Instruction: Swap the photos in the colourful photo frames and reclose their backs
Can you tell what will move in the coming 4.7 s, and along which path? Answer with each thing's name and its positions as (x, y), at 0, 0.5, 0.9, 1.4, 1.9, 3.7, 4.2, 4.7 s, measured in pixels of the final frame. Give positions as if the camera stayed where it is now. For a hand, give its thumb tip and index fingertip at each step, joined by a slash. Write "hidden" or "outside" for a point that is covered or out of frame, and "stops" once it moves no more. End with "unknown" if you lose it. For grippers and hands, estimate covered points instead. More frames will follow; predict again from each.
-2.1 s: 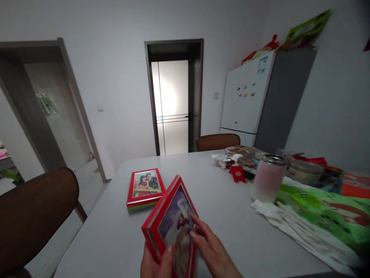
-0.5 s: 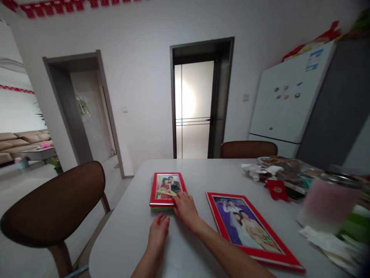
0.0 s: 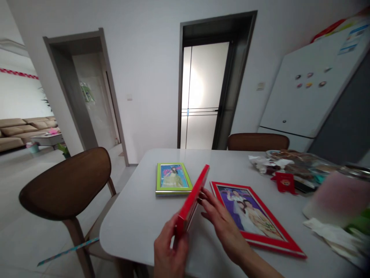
smaller red photo frame: (194, 198) (188, 245) (185, 243) (184, 243) (184, 243) (186, 238) (209, 227) (191, 238)
brown backing board with stand: hidden (188, 244) (185, 244) (184, 243) (184, 244) (183, 237) (156, 230) (135, 225)
left hand: (183, 231)/(180, 213) outside (175, 259)/(170, 227) (165, 246)/(166, 222) (161, 239)/(165, 221) (164, 234)/(162, 219) unknown
right hand: (205, 202)/(199, 189) (207, 238)/(202, 216) (209, 238)/(200, 221) (200, 227)/(194, 228) (168, 229)/(167, 231) (191, 249)/(189, 229) (211, 231)/(214, 218) (215, 234)/(211, 211)

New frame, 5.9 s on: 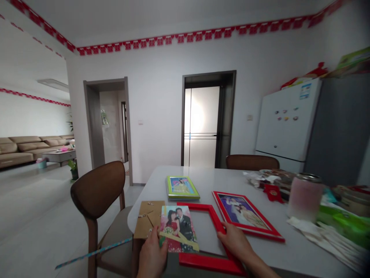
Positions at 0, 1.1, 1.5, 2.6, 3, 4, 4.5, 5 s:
photo of couple in red and black: (179, 228) (174, 198) (176, 216) hidden hidden hidden hidden hidden
off-white paper insert: hidden (180, 229) (192, 232) (208, 227) (204, 226) (199, 226) stops
left hand: (165, 240)/(161, 227) (171, 211)/(176, 202) (177, 237)/(186, 229) (188, 231)/(185, 219) (195, 243)/(189, 226) (205, 271)/(197, 236) (203, 274)/(193, 233) (201, 274)/(191, 231)

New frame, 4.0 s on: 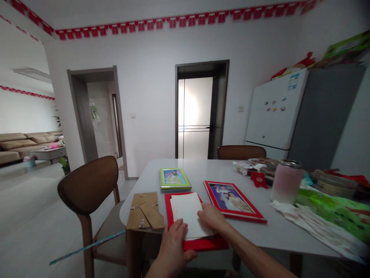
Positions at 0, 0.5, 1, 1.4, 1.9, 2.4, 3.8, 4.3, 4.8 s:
smaller red photo frame: (192, 221) (192, 221) (192, 221) (188, 220) (185, 218) (187, 218) (183, 220) (185, 219) (181, 219)
brown backing board with stand: (145, 210) (145, 210) (145, 210) (145, 210) (145, 210) (145, 210) (169, 210) (185, 216) (181, 218)
off-white paper insert: (190, 215) (189, 213) (189, 214) (187, 214) (184, 214) (184, 215) (186, 204) hidden hidden
left hand: (194, 257)/(187, 225) (191, 259)/(183, 222) (190, 259)/(181, 221) (192, 261)/(185, 224) (180, 254)/(185, 239) (172, 251)/(183, 239) (158, 225)/(161, 222) (179, 237)/(180, 232) (180, 255)/(179, 238)
right hand: (201, 212)/(196, 209) (201, 209)/(196, 204) (202, 212)/(196, 206) (199, 213)/(195, 211) (196, 218)/(195, 206) (195, 222)/(188, 222) (184, 222)/(179, 212) (204, 236)/(197, 223) (200, 233)/(194, 223)

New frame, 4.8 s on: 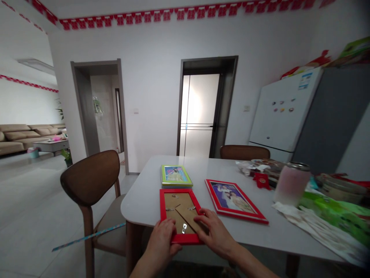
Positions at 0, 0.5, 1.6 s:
left hand: (178, 249)/(178, 233) (179, 247)/(178, 229) (178, 247)/(177, 225)
right hand: (200, 229)/(194, 219) (194, 209)/(189, 204) (195, 221)/(188, 217)

